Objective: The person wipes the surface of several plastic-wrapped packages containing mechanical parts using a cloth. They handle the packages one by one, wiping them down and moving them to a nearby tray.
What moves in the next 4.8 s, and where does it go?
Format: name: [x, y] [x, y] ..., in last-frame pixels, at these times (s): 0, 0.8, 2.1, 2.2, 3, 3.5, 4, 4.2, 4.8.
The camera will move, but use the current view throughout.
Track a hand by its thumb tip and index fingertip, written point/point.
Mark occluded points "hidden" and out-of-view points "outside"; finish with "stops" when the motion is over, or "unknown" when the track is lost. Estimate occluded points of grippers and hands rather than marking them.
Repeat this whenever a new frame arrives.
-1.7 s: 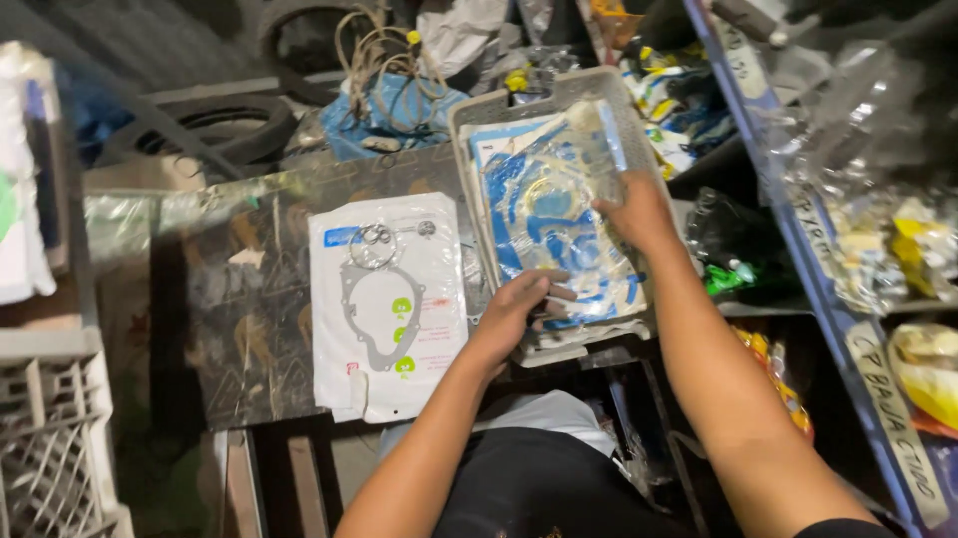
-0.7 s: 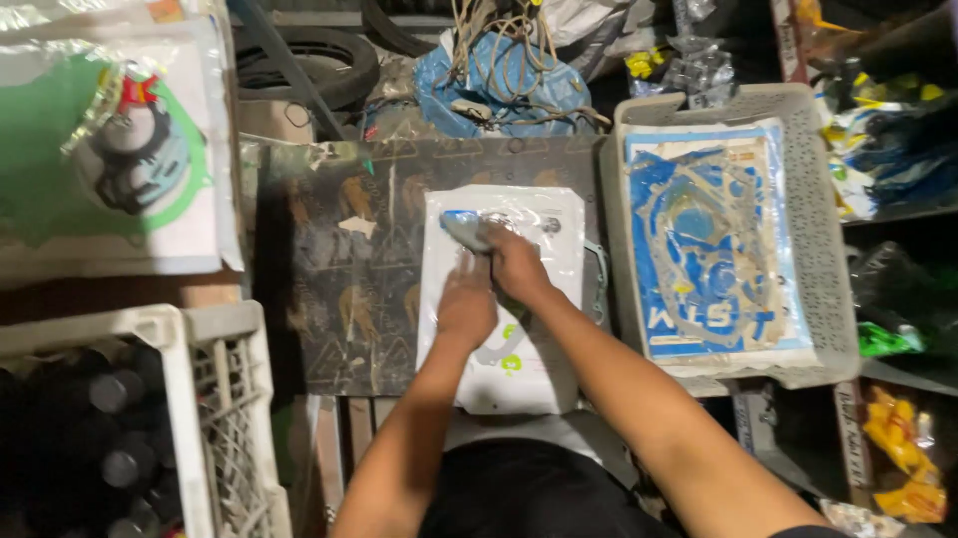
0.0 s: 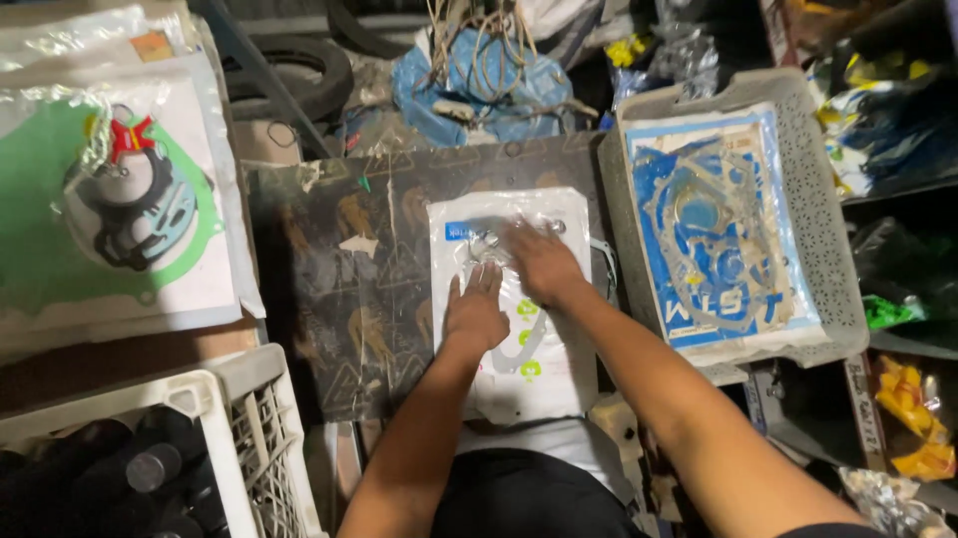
grey wiping cloth: [503, 233] [556, 287] [701, 309] [717, 314] [615, 359] [574, 355] [562, 318] [529, 286] [466, 294]
small clear bag of rings: [486, 250] [497, 287] [608, 288] [609, 291] [693, 171] stops
flat grey gasket: [507, 323] [522, 362] [522, 362] [522, 362] [489, 353] [498, 356] [515, 312] [511, 312] [510, 322]
left hand: [502, 314]/[496, 271] [506, 316]/[503, 315] [633, 295]/[644, 285] [634, 293]/[647, 281] [447, 332]/[436, 325] [472, 345]/[456, 341] [470, 319]/[464, 303] [504, 345]/[502, 307] [511, 365]/[488, 322]
right hand: [511, 264]/[502, 236] [579, 320]/[561, 304] [709, 260]/[690, 251] [727, 264]/[699, 265] [602, 313]/[585, 299] [576, 324]/[591, 306] [585, 312]/[583, 298] [550, 284]/[546, 268] [482, 323]/[465, 301]

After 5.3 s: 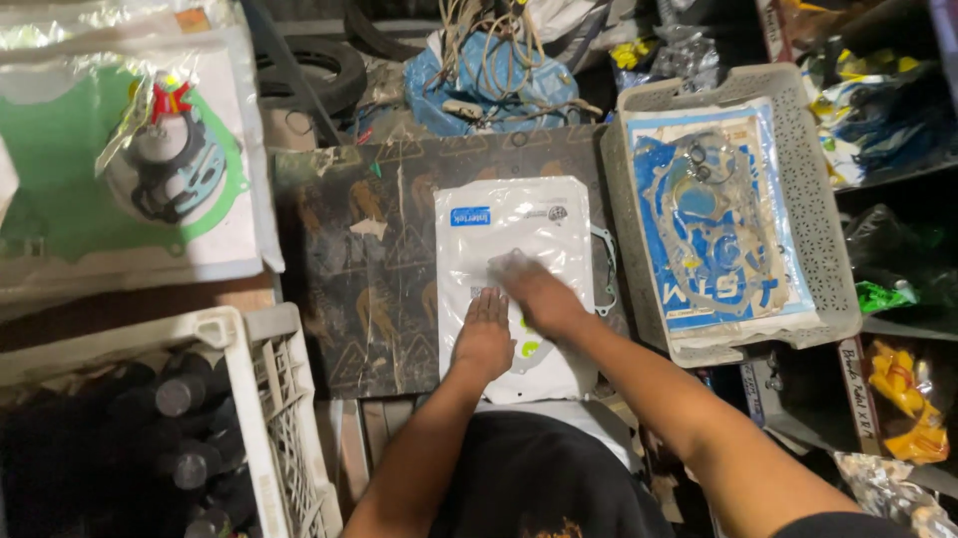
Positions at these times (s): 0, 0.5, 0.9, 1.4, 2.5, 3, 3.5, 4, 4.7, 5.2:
grey wiping cloth: [506, 269] [573, 261] [567, 258] [529, 340] [616, 262] [615, 254] [475, 271] [512, 261] [571, 283] [576, 262]
flat grey gasket: [515, 314] [515, 314] [515, 314] [515, 314] [549, 290] [551, 299] [535, 287] stops
left hand: [513, 341]/[502, 300] [515, 337]/[502, 297] [524, 333]/[503, 295] [531, 353]/[498, 299] [557, 317]/[547, 314] [520, 303]/[500, 275] [536, 352]/[512, 332] [530, 353]/[521, 313] [553, 341]/[521, 303] [539, 334]/[516, 304]
right hand: [519, 300]/[492, 271] [578, 303]/[567, 274] [582, 315]/[569, 274] [567, 362]/[538, 349] [624, 300]/[620, 273] [618, 294]/[613, 268] [493, 307]/[488, 280] [520, 302]/[513, 276] [583, 335]/[571, 308] [569, 296]/[571, 268]

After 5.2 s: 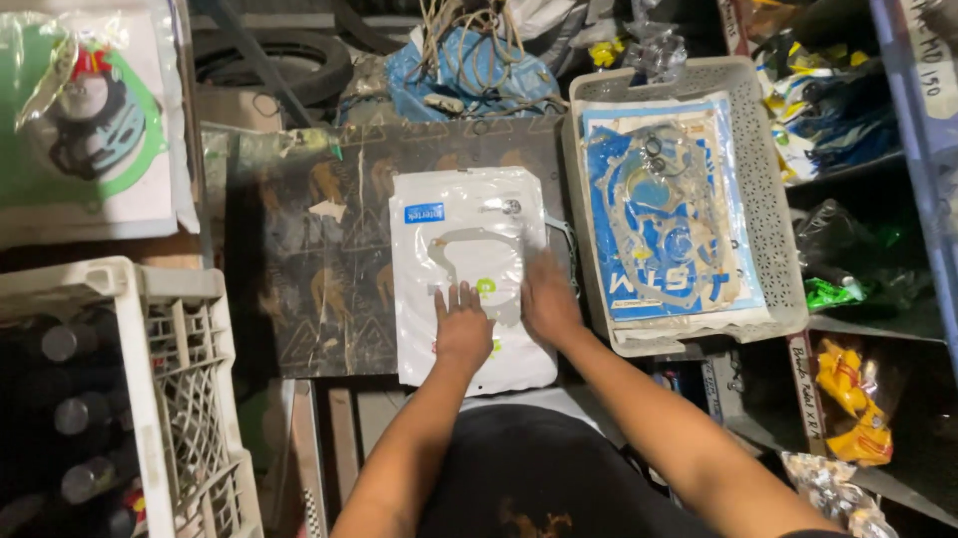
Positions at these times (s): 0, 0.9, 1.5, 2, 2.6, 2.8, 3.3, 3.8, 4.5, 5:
grey wiping cloth: [531, 251] [436, 256] [514, 265] [523, 295] [637, 286] [686, 278] [519, 270] [512, 249] [505, 245] [433, 257]
flat grey gasket: [479, 275] [479, 275] [481, 273] [478, 271] [592, 205] [653, 199] [654, 222] stops
left hand: [492, 322]/[472, 292] [480, 327]/[469, 303] [477, 322]/[481, 307] [494, 299]/[496, 286] [579, 227]/[587, 212] [538, 238]/[541, 225] [444, 320]/[425, 288] [449, 370]/[418, 300] [447, 354]/[422, 299] [451, 337]/[438, 288]
right hand: [523, 284]/[527, 257] [455, 294]/[447, 274] [522, 305]/[514, 285] [524, 309]/[522, 280] [632, 245]/[634, 241] [704, 232]/[724, 218] [522, 278]/[514, 258] [504, 279]/[501, 255] [499, 263]/[506, 234] [453, 283]/[439, 264]

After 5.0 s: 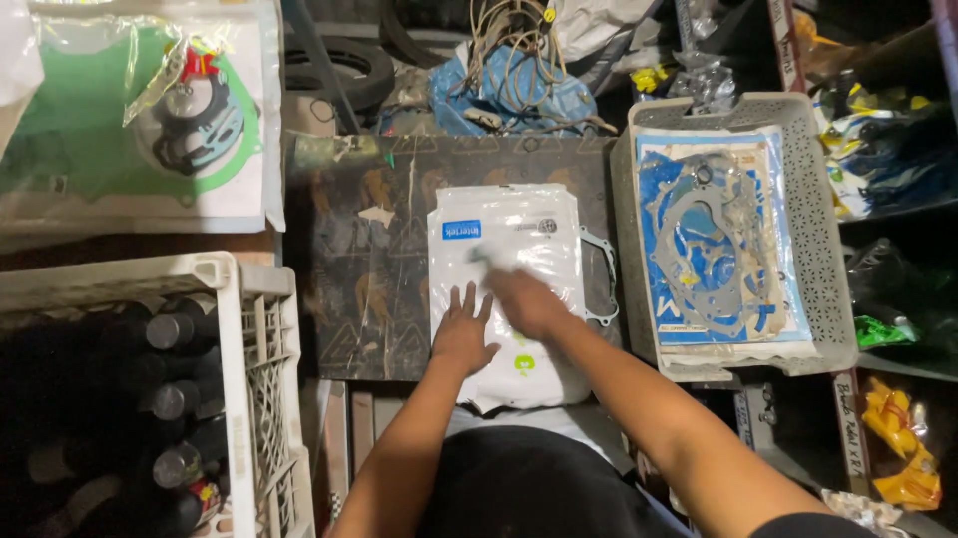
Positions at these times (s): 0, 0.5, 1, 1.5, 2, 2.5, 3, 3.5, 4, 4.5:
grey wiping cloth: [484, 266] [562, 211] [469, 210] [505, 211] [422, 228] [439, 230] [554, 188] [556, 242] [571, 252] [494, 272]
left hand: [498, 346]/[487, 297] [486, 344]/[485, 299] [483, 338]/[482, 300] [484, 332]/[481, 298] [480, 329]/[469, 313] [480, 324]/[470, 312] [492, 336]/[482, 286] [494, 330]/[490, 283] [498, 319]/[493, 270] [490, 282]/[490, 255]
right hand: [503, 293]/[488, 273] [530, 237]/[549, 211] [456, 253]/[457, 223] [495, 221]/[504, 198] [424, 260]/[416, 241] [438, 252]/[431, 224] [524, 233]/[536, 199] [541, 265]/[561, 233] [554, 275]/[569, 243] [499, 305]/[494, 283]

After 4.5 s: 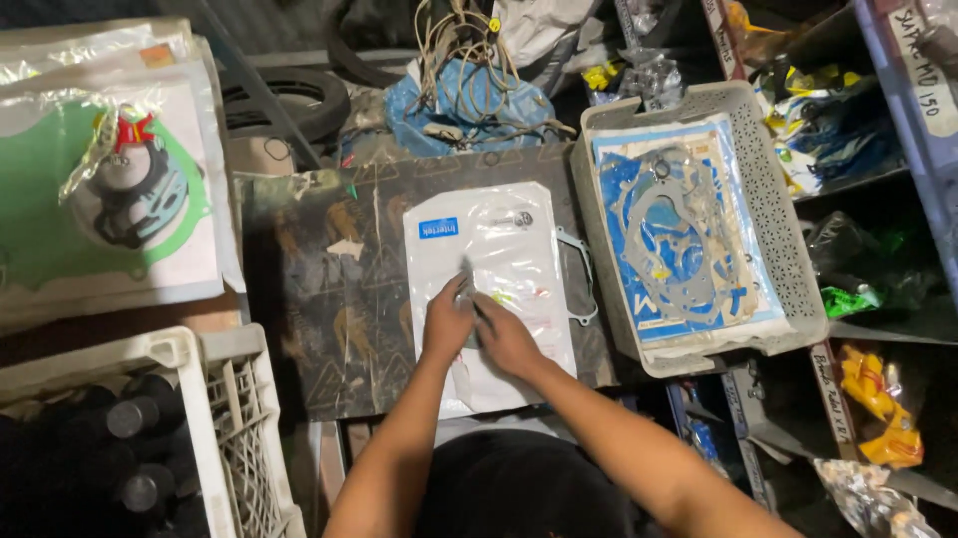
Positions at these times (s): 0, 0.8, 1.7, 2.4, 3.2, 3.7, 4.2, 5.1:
grey wiping cloth: [470, 291] [476, 268] [542, 217] [499, 250] [490, 254] [476, 324] [503, 359] [466, 373]
white plastic package with blue label: [489, 297] [489, 296] [501, 295] [505, 281] [503, 286] [511, 277] [511, 273] [498, 279]
left hand: [468, 302]/[464, 274] [490, 306]/[503, 289] [461, 368]/[443, 366] [490, 378]/[487, 360] [453, 397]/[445, 377] [465, 399]/[454, 375] [444, 375]/[424, 379] [452, 377]/[444, 378]
right hand: [479, 324]/[472, 301] [491, 281]/[478, 270] [526, 232]/[548, 196] [500, 273]/[497, 237] [496, 278]/[493, 239] [495, 347]/[478, 327] [522, 377]/[492, 361] [478, 383]/[463, 366]

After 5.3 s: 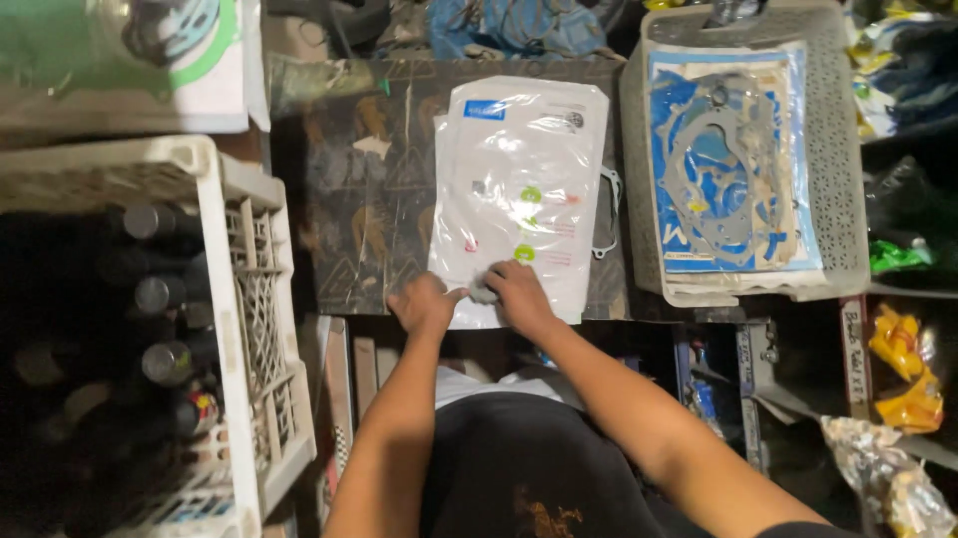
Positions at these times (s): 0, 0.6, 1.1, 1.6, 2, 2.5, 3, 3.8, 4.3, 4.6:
grey wiping cloth: [482, 291] [467, 297] [552, 288] [561, 285] [532, 286] [523, 292] [512, 283] [561, 232] [557, 163] [557, 177]
left hand: [459, 295]/[445, 295] [457, 290]/[463, 277] [453, 290]/[463, 263] [469, 299]/[475, 274] [473, 297]/[470, 274] [477, 297]/[473, 275] [472, 300]/[471, 274] [534, 280]/[539, 245] [536, 272]/[536, 245] [540, 271]/[538, 251]
right hand: [498, 301]/[485, 286] [483, 308]/[470, 288] [557, 302]/[556, 280] [569, 306]/[556, 279] [533, 312]/[522, 294] [532, 300]/[514, 289] [522, 297]/[509, 277] [543, 262]/[557, 233] [529, 182]/[554, 160] [518, 203]/[550, 174]

